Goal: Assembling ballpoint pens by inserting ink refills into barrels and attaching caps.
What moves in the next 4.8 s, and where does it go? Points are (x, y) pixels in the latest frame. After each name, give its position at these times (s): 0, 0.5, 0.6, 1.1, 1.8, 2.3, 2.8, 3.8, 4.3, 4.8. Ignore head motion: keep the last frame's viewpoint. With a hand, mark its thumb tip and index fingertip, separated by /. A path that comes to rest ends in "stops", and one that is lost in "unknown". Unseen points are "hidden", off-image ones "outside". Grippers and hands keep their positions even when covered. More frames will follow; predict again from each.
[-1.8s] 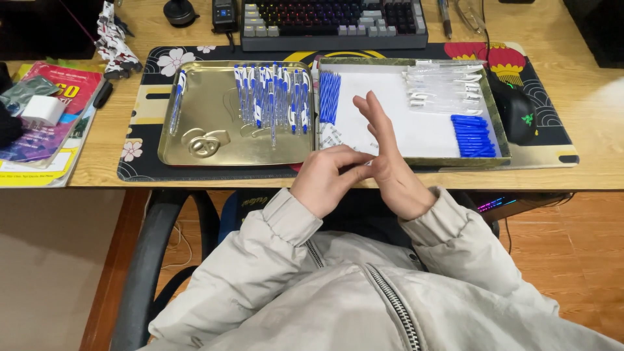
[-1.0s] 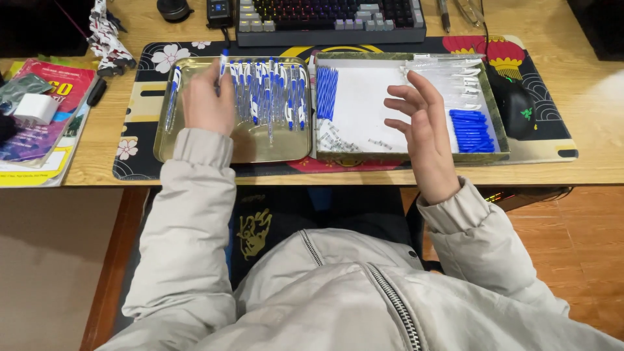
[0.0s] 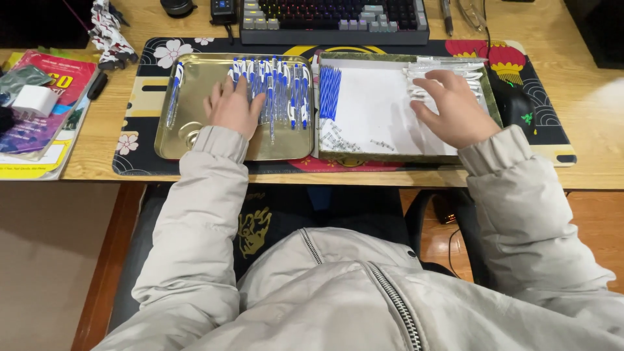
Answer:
clear pen barrel with white clip: hidden hidden hidden (427, 101) (362, 90) (315, 84) (317, 78) (345, 121) (335, 127) (333, 132)
small metal spring: hidden hidden hidden hidden hidden hidden hidden (369, 93) (362, 105) (352, 122)
left hand: (262, 94)/(242, 78) (266, 93)/(244, 75) (266, 90)/(244, 72) (260, 83)/(240, 63) (345, 110)/(349, 93) (291, 105)/(303, 85) (296, 108)/(308, 86) (335, 132)/(348, 135) (332, 137)/(339, 123) (336, 137)/(340, 124)
right hand: (414, 105)/(413, 85) (426, 113)/(423, 96) (428, 113)/(425, 96) (423, 105)/(428, 98) (387, 85)/(395, 74) (353, 148)/(351, 138) (351, 149)/(348, 144) (369, 96)/(367, 87) (366, 106)/(360, 97) (359, 115)/(358, 102)

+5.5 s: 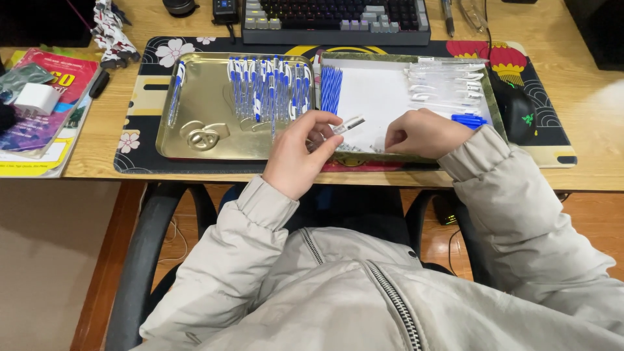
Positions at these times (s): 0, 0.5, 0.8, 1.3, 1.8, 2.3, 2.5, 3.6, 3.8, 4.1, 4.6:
clear pen barrel with white clip: (336, 131) (334, 131) (329, 128) (312, 114) (314, 117) (314, 117) (314, 116) (321, 122) (317, 119) (317, 125) (328, 134)
thin blue ink refill: hidden hidden hidden hidden (339, 94) (340, 93) (341, 94) (351, 109) (351, 106) (361, 58) (381, 78)
left hand: (339, 137)/(340, 122) (336, 138)/(335, 122) (332, 136)/(330, 120) (315, 124)/(311, 107) (317, 125)/(313, 111) (315, 125)/(312, 112) (315, 124)/(312, 113) (321, 131)/(318, 117) (317, 130)/(316, 112) (317, 135)/(330, 110) (340, 139)/(348, 116)
right hand: (388, 151)/(388, 150) (390, 149)/(393, 147) (384, 151)/(387, 148) (439, 103)/(435, 102) (362, 114)/(345, 102) (361, 108)/(342, 93) (363, 107)/(346, 92) (363, 100)/(362, 97) (363, 100)/(363, 95) (367, 80)/(368, 72) (365, 99)/(368, 83)

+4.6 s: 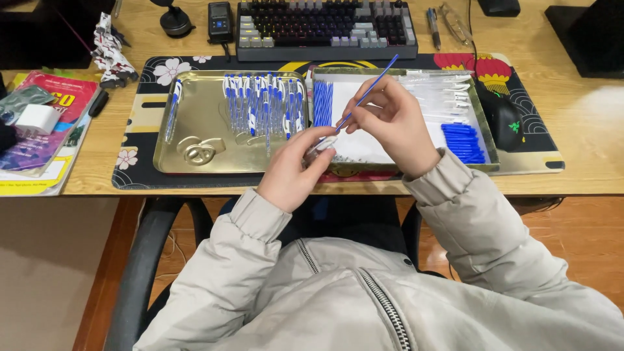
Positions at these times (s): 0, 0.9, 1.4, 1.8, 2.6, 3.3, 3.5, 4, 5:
clear pen barrel with white clip: (320, 146) (310, 146) (313, 148) (313, 148) (318, 162) (317, 162) (316, 163) (319, 163) (324, 163)
thin blue ink refill: (368, 92) (309, 149) hidden hidden hidden hidden hidden hidden hidden
blue plastic pen cap: hidden hidden hidden (445, 126) (353, 145) stops
left hand: (332, 151)/(338, 129) (325, 144)/(327, 131) (328, 147)/(328, 136) (328, 148)/(329, 137) (345, 156)/(348, 143) (341, 154)/(343, 146) (339, 155)/(338, 147) (341, 155)/(341, 145) (346, 157)/(345, 148)
right hand: (354, 112)/(356, 97) (383, 137)/(381, 131) (440, 142)/(441, 148) (444, 139)/(448, 139) (377, 143)/(369, 134) (372, 143)/(360, 140) (368, 146)/(356, 133) (368, 142)/(362, 134) (368, 145)/(363, 139)

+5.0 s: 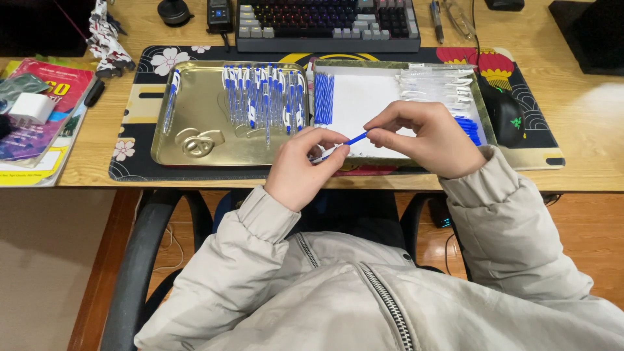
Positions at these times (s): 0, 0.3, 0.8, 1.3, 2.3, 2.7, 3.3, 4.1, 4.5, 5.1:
clear pen barrel with white clip: (325, 155) (325, 156) (328, 158) (338, 152) (341, 151) (318, 132) (214, 83) (222, 76) (223, 79) (219, 83)
blue plastic pen cap: (358, 138) (359, 139) (355, 145) (359, 144) (366, 141) (287, 101) (216, 66) hidden hidden (218, 67)
clear pen barrel with white clip: hidden hidden (437, 104) (437, 104) (437, 104) (437, 104) (437, 104) (437, 104) (429, 105) (422, 106)
left hand: (348, 149)/(347, 140) (348, 151)/(349, 141) (351, 151)/(354, 142) (355, 150)/(348, 138) (364, 152)/(359, 145) (330, 124)/(324, 143) (228, 91)/(216, 78) (221, 80)/(217, 79) (227, 87)/(223, 83) (226, 91)/(218, 92)
right hand: (370, 137)/(365, 131) (372, 139)/(363, 130) (365, 146)/(356, 137) (354, 146)/(346, 136) (408, 109)/(395, 83) (402, 115)/(387, 95) (392, 124)/(383, 105) (376, 134)/(367, 114) (397, 117)/(388, 108) (409, 128)/(411, 115)

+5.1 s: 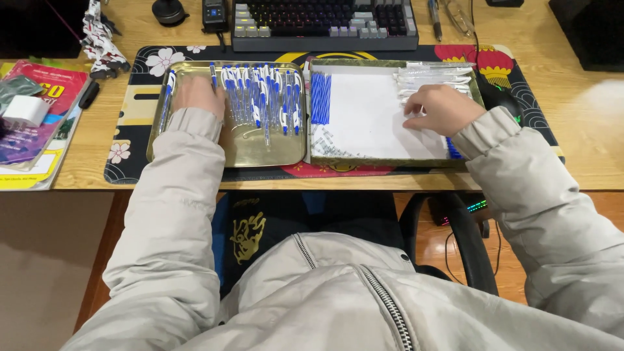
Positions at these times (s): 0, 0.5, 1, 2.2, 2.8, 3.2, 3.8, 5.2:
clear pen barrel with white clip: (419, 104) (415, 104) (377, 91) (286, 131) (314, 141) (314, 140) (312, 137) (298, 126)
small metal spring: hidden hidden hidden hidden (343, 130) (338, 125) (328, 126) hidden
left hand: (221, 91)/(213, 91) (217, 83)/(211, 73) (334, 96)/(337, 82) (277, 109)/(284, 110) (323, 144)/(326, 146) (322, 144)/(323, 136) (323, 139)/(323, 130) (308, 127)/(311, 128)
right hand: (406, 127)/(408, 113) (412, 108)/(418, 109) (400, 68)/(401, 58) (346, 154)/(346, 150) (337, 144)/(347, 140) (340, 123)/(335, 117) (330, 126)/(323, 115) (430, 117)/(433, 117)

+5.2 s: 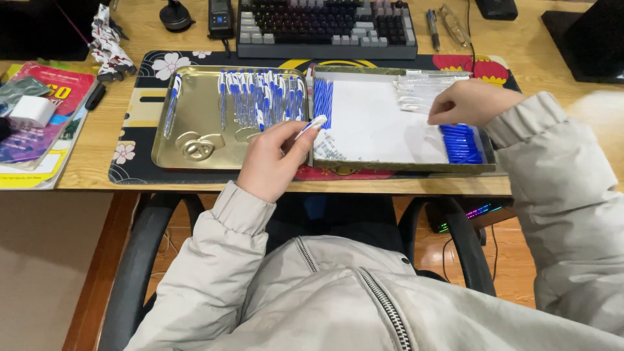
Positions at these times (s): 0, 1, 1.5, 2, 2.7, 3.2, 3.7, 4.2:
clear pen barrel with white clip: (306, 129) (301, 130) (308, 135) (313, 140) (307, 144) (303, 144) (308, 146) (308, 149)
thin blue ink refill: hidden (331, 106) (348, 123) (360, 76) (361, 113) (300, 146) (304, 149) (304, 150)
left hand: (315, 131)/(317, 132) (308, 132)/(311, 134) (316, 137)/(319, 139) (315, 143)/(328, 125) (319, 141)/(322, 135) (318, 140)/(315, 138) (323, 143)/(317, 147) (325, 144)/(318, 150)
right hand: (431, 124)/(433, 124) (352, 118)/(336, 105) (358, 112)/(357, 113) (358, 92)/(359, 83) (350, 119)/(353, 113) (409, 136)/(407, 132) (446, 145)/(445, 148) (445, 142)/(449, 146)

